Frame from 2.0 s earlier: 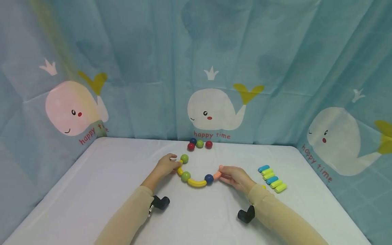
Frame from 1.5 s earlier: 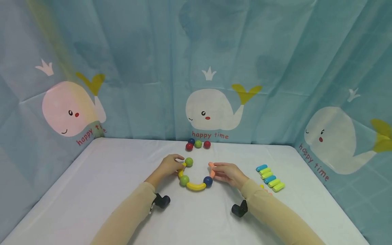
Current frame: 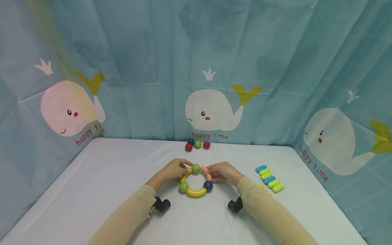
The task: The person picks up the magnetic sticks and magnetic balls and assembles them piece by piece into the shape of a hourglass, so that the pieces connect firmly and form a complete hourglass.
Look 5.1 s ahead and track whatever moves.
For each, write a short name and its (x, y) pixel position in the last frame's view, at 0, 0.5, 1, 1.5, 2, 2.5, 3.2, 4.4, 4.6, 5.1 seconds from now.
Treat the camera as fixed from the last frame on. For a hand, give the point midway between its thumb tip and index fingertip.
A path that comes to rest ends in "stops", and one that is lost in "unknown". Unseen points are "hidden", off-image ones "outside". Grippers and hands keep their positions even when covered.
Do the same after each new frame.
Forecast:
left hand: (186, 171) (186, 170) (185, 170) (180, 177) (180, 176) (181, 176) (182, 179) (181, 172) stops
right hand: (203, 171) (202, 171) (202, 172) (206, 177) (206, 177) (206, 177) (206, 177) (274, 175) (283, 181) (281, 185)

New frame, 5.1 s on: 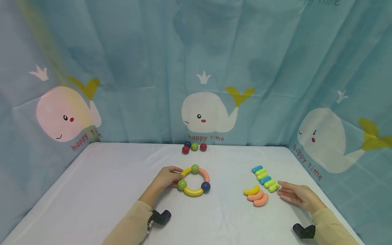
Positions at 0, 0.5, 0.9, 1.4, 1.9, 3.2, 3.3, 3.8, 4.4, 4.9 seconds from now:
short lime green magnetic stick: (274, 188) (273, 188) (273, 189) (273, 187) (252, 175) (210, 173) (210, 174) (208, 173) (211, 171) (204, 173)
right hand: (276, 185) (275, 186) (275, 187) (275, 184) (253, 172) (209, 170) (209, 170) (208, 168) (210, 166) (203, 167)

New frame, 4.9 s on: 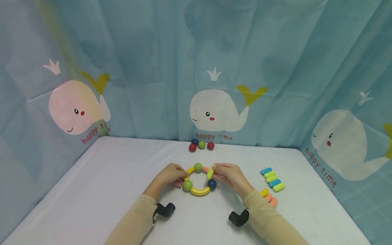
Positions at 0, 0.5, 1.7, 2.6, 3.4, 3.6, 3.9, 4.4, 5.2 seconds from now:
short lime green magnetic stick: (211, 173) (209, 174) (199, 173) (193, 179) stops
right hand: (210, 167) (208, 170) (196, 168) (191, 175) (190, 176) (190, 176) (191, 175) (211, 180) (217, 153)

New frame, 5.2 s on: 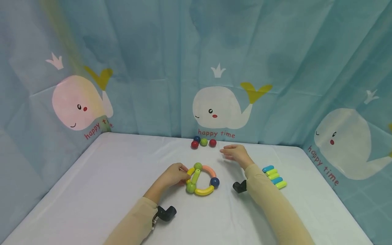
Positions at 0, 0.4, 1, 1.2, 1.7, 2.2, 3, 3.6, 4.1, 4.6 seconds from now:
short lime green magnetic stick: (195, 177) (192, 172) stops
red magnetic ball: (213, 144) (213, 144) (213, 144) (213, 143) (213, 143) (212, 143) (213, 143) (212, 144) (220, 156) (222, 184)
right hand: (219, 150) (214, 149) (212, 143) (212, 143) (212, 142) (212, 142) (210, 142) (209, 143) (218, 156) (220, 185)

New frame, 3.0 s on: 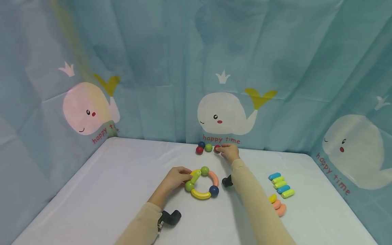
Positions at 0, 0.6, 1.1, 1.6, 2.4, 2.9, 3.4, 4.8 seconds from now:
red magnetic ball: (217, 149) (217, 149) (224, 162) (227, 191) (226, 200) stops
short lime green magnetic stick: (288, 193) (288, 193) (288, 193) (288, 193) (288, 193) (288, 193) (288, 193) (268, 180)
right hand: (215, 148) (214, 149) (223, 162) (224, 192) (236, 193) (284, 189) (289, 193) (267, 178)

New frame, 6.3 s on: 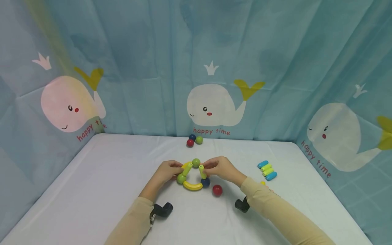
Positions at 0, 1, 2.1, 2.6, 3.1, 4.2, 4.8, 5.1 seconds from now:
short blue magnetic stick: (271, 176) (271, 176) (271, 176) (271, 176) (271, 177) (261, 168) (217, 157) (208, 157)
right hand: (198, 171) (204, 174) (257, 162) (278, 174) (273, 175) (261, 167) (216, 156) (204, 156)

